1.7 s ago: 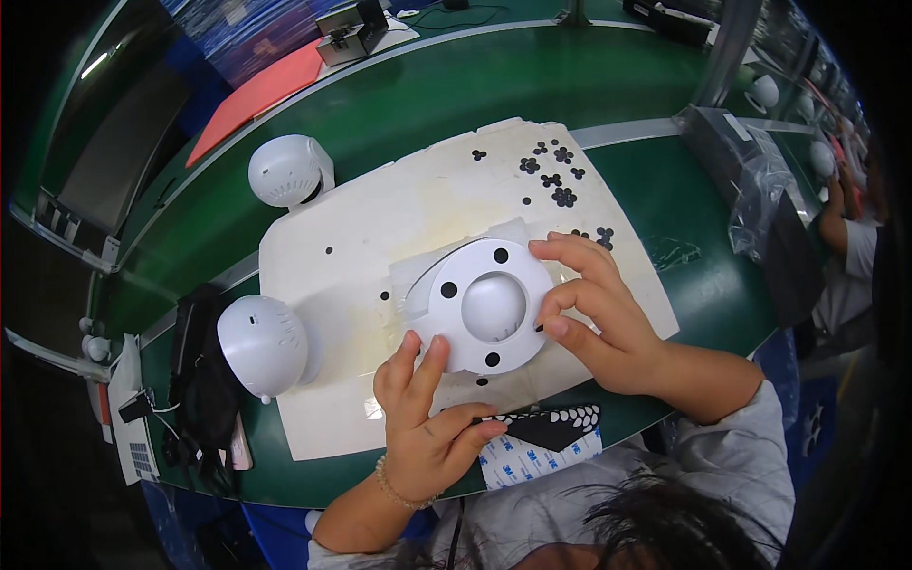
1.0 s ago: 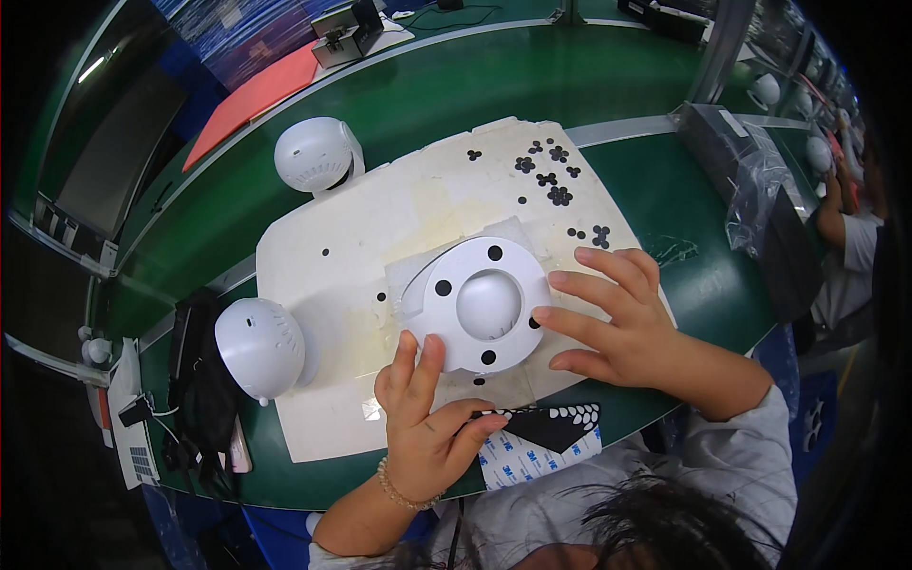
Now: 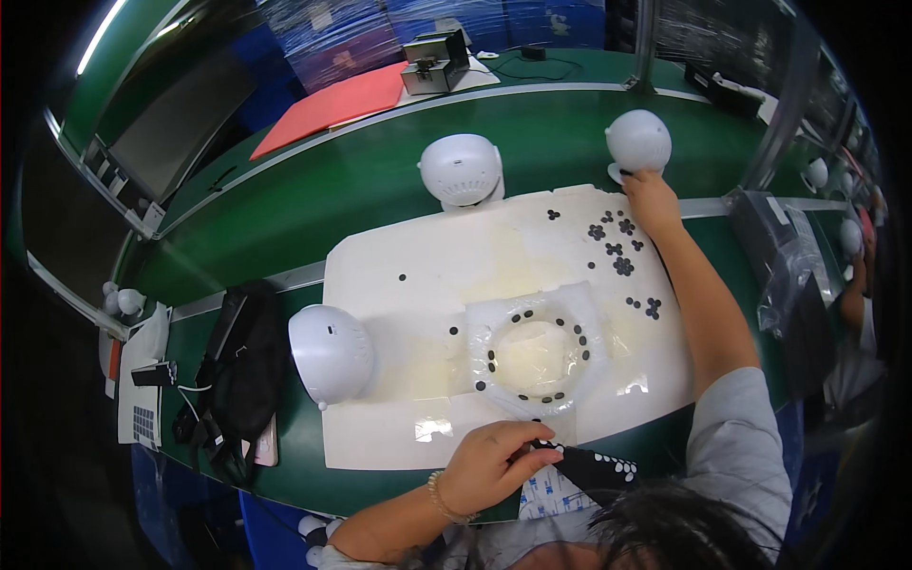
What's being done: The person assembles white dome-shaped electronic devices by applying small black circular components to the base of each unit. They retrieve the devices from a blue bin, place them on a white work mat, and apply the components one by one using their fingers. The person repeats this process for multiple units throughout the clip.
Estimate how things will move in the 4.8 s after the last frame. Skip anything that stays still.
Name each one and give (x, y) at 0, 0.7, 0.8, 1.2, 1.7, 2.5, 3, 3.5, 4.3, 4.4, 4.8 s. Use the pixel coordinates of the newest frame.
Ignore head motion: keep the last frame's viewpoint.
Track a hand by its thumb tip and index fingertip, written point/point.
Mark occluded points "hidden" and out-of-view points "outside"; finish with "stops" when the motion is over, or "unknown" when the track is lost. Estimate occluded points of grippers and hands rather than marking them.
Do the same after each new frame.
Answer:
white dome camera: (638, 145) (780, 198) stops
white dome camera: (462, 171) (525, 135) (552, 154) (556, 338) (551, 349) stops
left hand: (556, 457)/(546, 439) (554, 468)/(537, 450) (555, 467)/(538, 451) (548, 466)/(530, 449) (540, 475)/(527, 451) (544, 479)/(530, 467) (533, 469)/(524, 456) (525, 455)/(520, 445) (536, 458)/(540, 452) stops
right hand: (626, 187)/(627, 183) (517, 175)/(531, 157) (540, 165)/(551, 154) (590, 290)/(578, 290) (557, 482)/(553, 436) (555, 478)/(544, 458) (571, 474)/(558, 439) (583, 461)/(574, 436) (597, 314)/(587, 258) (593, 316)/(584, 258) (597, 319)/(579, 263)

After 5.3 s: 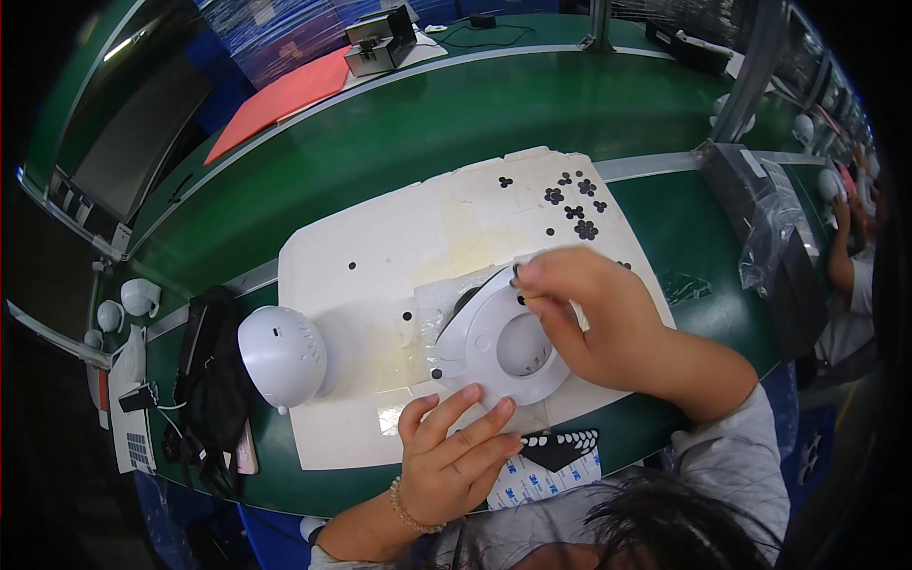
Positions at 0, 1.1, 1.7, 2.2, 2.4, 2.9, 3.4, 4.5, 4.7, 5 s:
white dome camera: (509, 338) (505, 334) (505, 340) (507, 338) (508, 338) (510, 341) (511, 342) (512, 338) (517, 312) (586, 104)
right hand: (544, 311)/(512, 269) (544, 380)/(530, 367) (545, 392)/(543, 386) (552, 390)/(545, 375) (567, 430)/(563, 399) (566, 437)/(571, 430) (575, 352)/(572, 346) (581, 347)/(572, 323) (592, 261)/(573, 259) (588, 146)/(582, 137)

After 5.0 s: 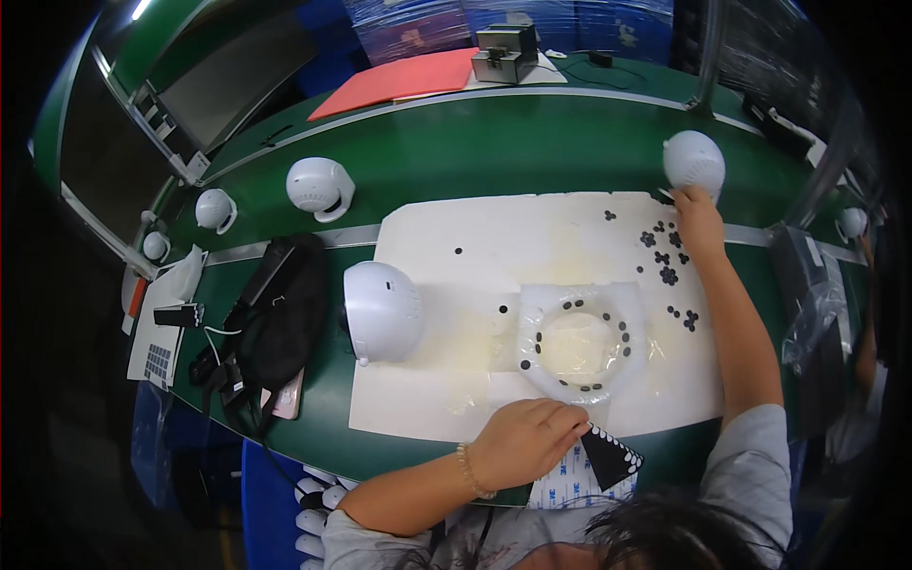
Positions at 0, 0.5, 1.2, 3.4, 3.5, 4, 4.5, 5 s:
white dome camera: (693, 165) (790, 197) stops
white dome camera: (319, 187) (319, 187) (319, 187) (319, 187) (474, 154) (609, 225) (602, 341) (602, 341)
black adhesive pad sheet with 3M backing: (589, 465) (567, 460) (589, 441) (565, 450) (558, 452) (573, 455) (588, 462) (576, 469)
left hand: (575, 433)/(585, 414) (558, 441)/(569, 421) (547, 421)/(542, 407) (563, 411)/(558, 406) (565, 419)/(559, 413) (564, 430)/(558, 417) (563, 436)/(563, 425) (562, 447)/(554, 442)
right hand: (682, 203)/(679, 193) (597, 242)/(592, 228) (612, 421)/(614, 377) (458, 239)/(465, 221) (453, 212)/(469, 193) (636, 196)/(625, 200) (651, 380)/(665, 331) (586, 456)/(591, 441)

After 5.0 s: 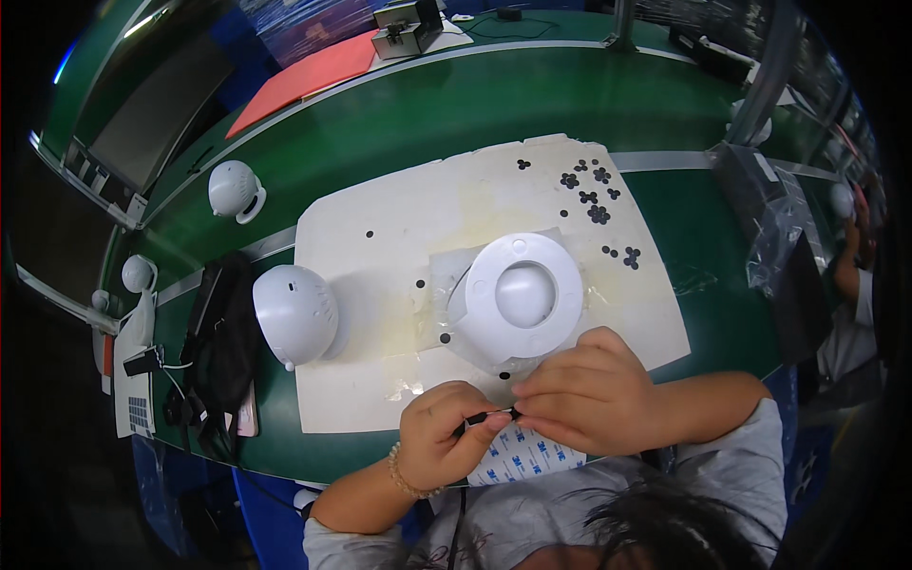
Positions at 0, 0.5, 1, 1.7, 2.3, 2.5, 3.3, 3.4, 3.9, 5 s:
right hand: (534, 424)/(533, 407) (545, 424)/(537, 410) (546, 429)/(524, 405) (546, 266)/(540, 169) (540, 286)/(513, 234) (517, 296)/(487, 251) (520, 318)/(487, 291) (520, 310)/(495, 271) (518, 299)/(500, 261) (554, 350)/(559, 344)

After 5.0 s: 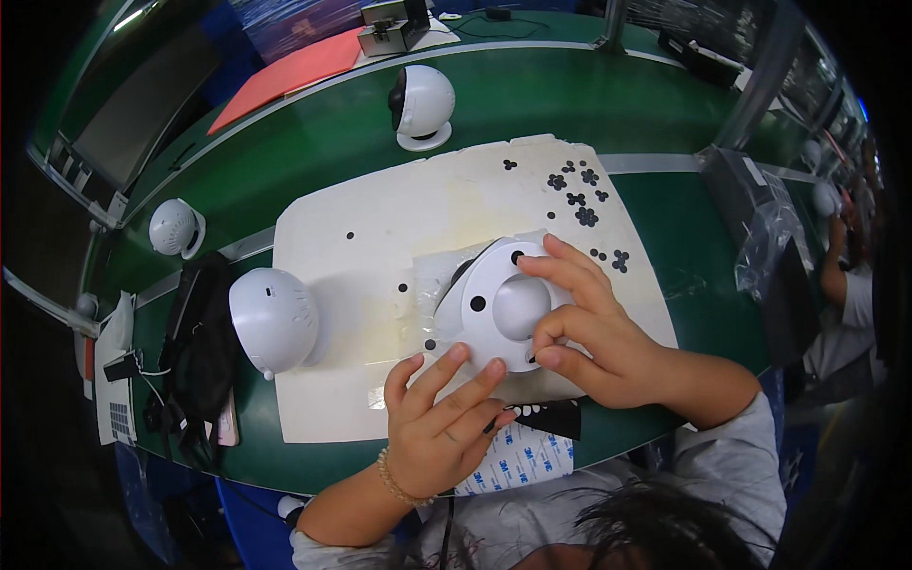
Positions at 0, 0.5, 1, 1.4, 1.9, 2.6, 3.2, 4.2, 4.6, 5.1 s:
white dome camera: (504, 304) (505, 304) (504, 301) (502, 302) (508, 306) (508, 306) (511, 303) (523, 205) (519, 96) (559, 86)
white dome camera: (422, 105) (422, 105) (422, 105) (422, 105) (422, 105) (422, 105) (422, 105) (422, 105) (422, 105) (658, 85)
left hand: (501, 416)/(494, 410) (502, 416)/(495, 409) (502, 411)/(493, 408) (502, 411)/(494, 407) (499, 417)/(490, 411) (499, 440)/(515, 420) (488, 423)/(502, 406) (494, 425)/(501, 402) (500, 432)/(498, 407) (507, 424)/(510, 399)
right hand: (546, 357)/(550, 351) (549, 358)/(551, 354) (544, 352)/(547, 345) (540, 355)/(544, 347) (564, 426)/(556, 374) (540, 440)/(530, 407) (583, 327)/(578, 317) (557, 163)/(547, 176) (535, 145)/(534, 147) (632, 135)/(641, 126)

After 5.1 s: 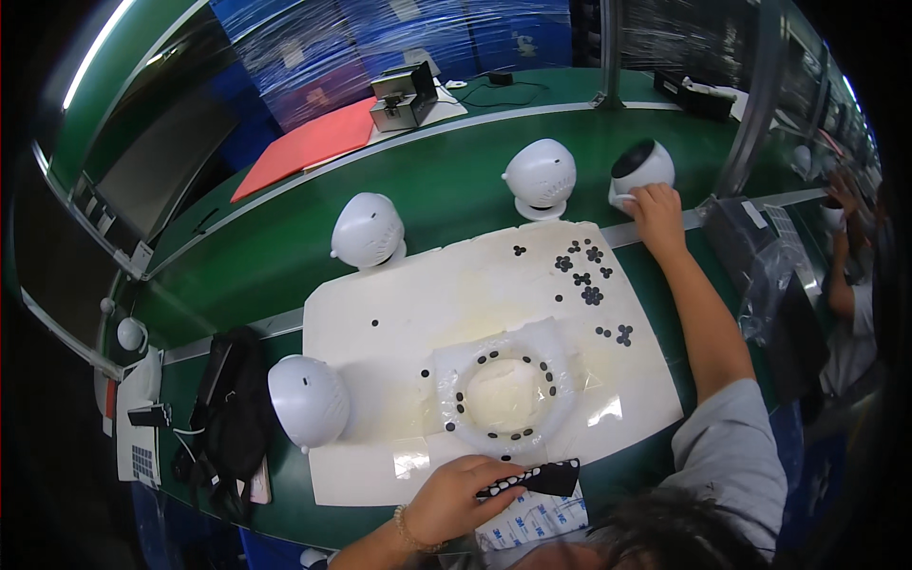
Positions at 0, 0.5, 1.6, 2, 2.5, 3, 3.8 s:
white dome camera: (641, 174) (510, 393) (491, 401) stops
black adhesive pad sheet with 3M backing: (533, 497) (530, 502) (505, 513) (502, 510) (495, 513) (516, 498) (513, 495)
left hand: (518, 491)/(520, 470) (501, 483)/(497, 470) (469, 497)/(460, 487) (468, 506)/(460, 496) (478, 503)/(469, 490) (488, 490)/(486, 477) (485, 490)/(481, 479)
right hand: (628, 203)/(635, 191) (519, 357)/(515, 334) (534, 501)/(521, 473) (523, 502)/(511, 463) (528, 520)/(499, 502) (543, 356)/(545, 265) (523, 367)/(514, 298)

